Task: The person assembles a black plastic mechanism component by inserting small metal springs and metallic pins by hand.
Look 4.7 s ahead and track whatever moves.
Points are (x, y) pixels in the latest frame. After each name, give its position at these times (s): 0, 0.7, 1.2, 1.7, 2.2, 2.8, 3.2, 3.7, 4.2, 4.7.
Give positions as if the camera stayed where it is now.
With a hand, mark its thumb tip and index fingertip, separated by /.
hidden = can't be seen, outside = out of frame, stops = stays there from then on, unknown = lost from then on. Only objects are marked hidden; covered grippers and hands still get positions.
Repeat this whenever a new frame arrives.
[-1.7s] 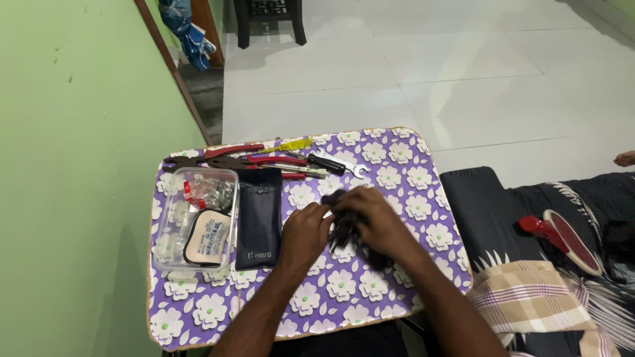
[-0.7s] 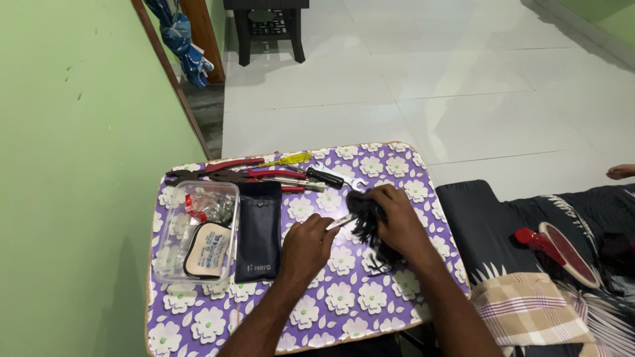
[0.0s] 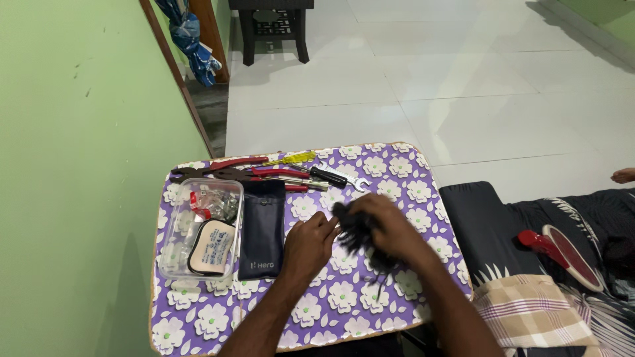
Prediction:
black stringy cleaning rag: (359, 232) (369, 227) (369, 227) (369, 227) (369, 227) (373, 218) (360, 211) (346, 222) (359, 209) (372, 206)
shiny double open-ended wrench: (344, 178) (342, 175) (328, 165) (317, 163) stops
black-handled screwdriver: (322, 176) (322, 176) (322, 176) (321, 171) (308, 165) (311, 170) stops
left hand: (338, 230)/(337, 221) (340, 230)/(346, 210) (340, 231)/(346, 211) (340, 231)/(346, 209) (339, 230)/(344, 210) (338, 222)/(331, 217) (336, 226)/(330, 221) (333, 224)/(330, 218) (335, 227)/(328, 224) (337, 228)/(331, 224)
right hand: (374, 226)/(352, 212) (370, 186)/(369, 171) (353, 171)/(350, 160) (344, 187)/(343, 171) (329, 174)/(327, 160) (389, 228)/(376, 206) (377, 211)/(360, 193) (365, 233)/(344, 214) (378, 209)/(363, 193) (377, 210)/(371, 191)

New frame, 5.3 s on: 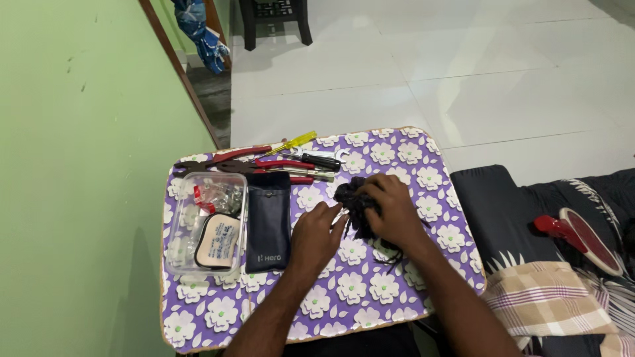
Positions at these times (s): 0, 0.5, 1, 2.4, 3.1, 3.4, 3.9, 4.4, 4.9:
black stringy cleaning rag: (359, 206) (390, 191) (360, 210) (382, 197) (371, 204) (352, 202) (367, 198) (377, 190) (368, 199)
silver open-ended wrench: (339, 215) (337, 179) (340, 198) (350, 242) (345, 213) (345, 208) (347, 201) (349, 202) (347, 207)
left hand: (346, 216)/(342, 206) (331, 202)/(329, 198) (344, 217)/(342, 206) (349, 248)/(347, 232) (339, 221)/(333, 211) (338, 211)/(336, 204) (349, 217)/(350, 196) (347, 216)/(342, 199) (346, 216)/(342, 204)
right hand: (369, 212)/(361, 193) (403, 181)/(402, 162) (363, 216)/(354, 193) (393, 186)/(392, 174) (381, 210)/(374, 183) (358, 217)/(351, 183) (369, 202)/(372, 179) (386, 200)/(386, 171) (382, 203)/(366, 180)

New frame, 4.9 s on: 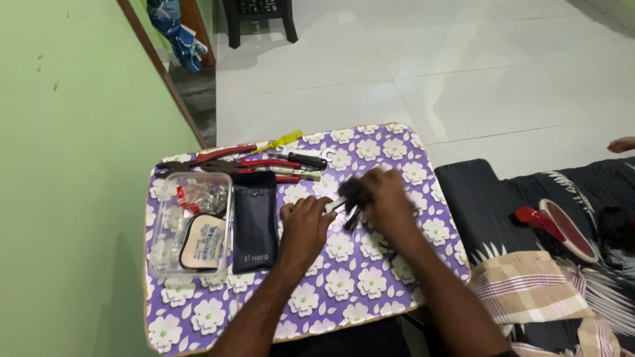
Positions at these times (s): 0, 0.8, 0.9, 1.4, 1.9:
black stringy cleaning rag: (355, 197) (338, 212) (360, 198) (357, 200) (342, 214)
silver open-ended wrench: (335, 206) (338, 206) (339, 206) (336, 208) (343, 187)
right hand: (369, 202)/(353, 179) (352, 217)/(340, 195) (365, 197)/(357, 180) (362, 199)/(352, 183) (354, 218)/(340, 201)

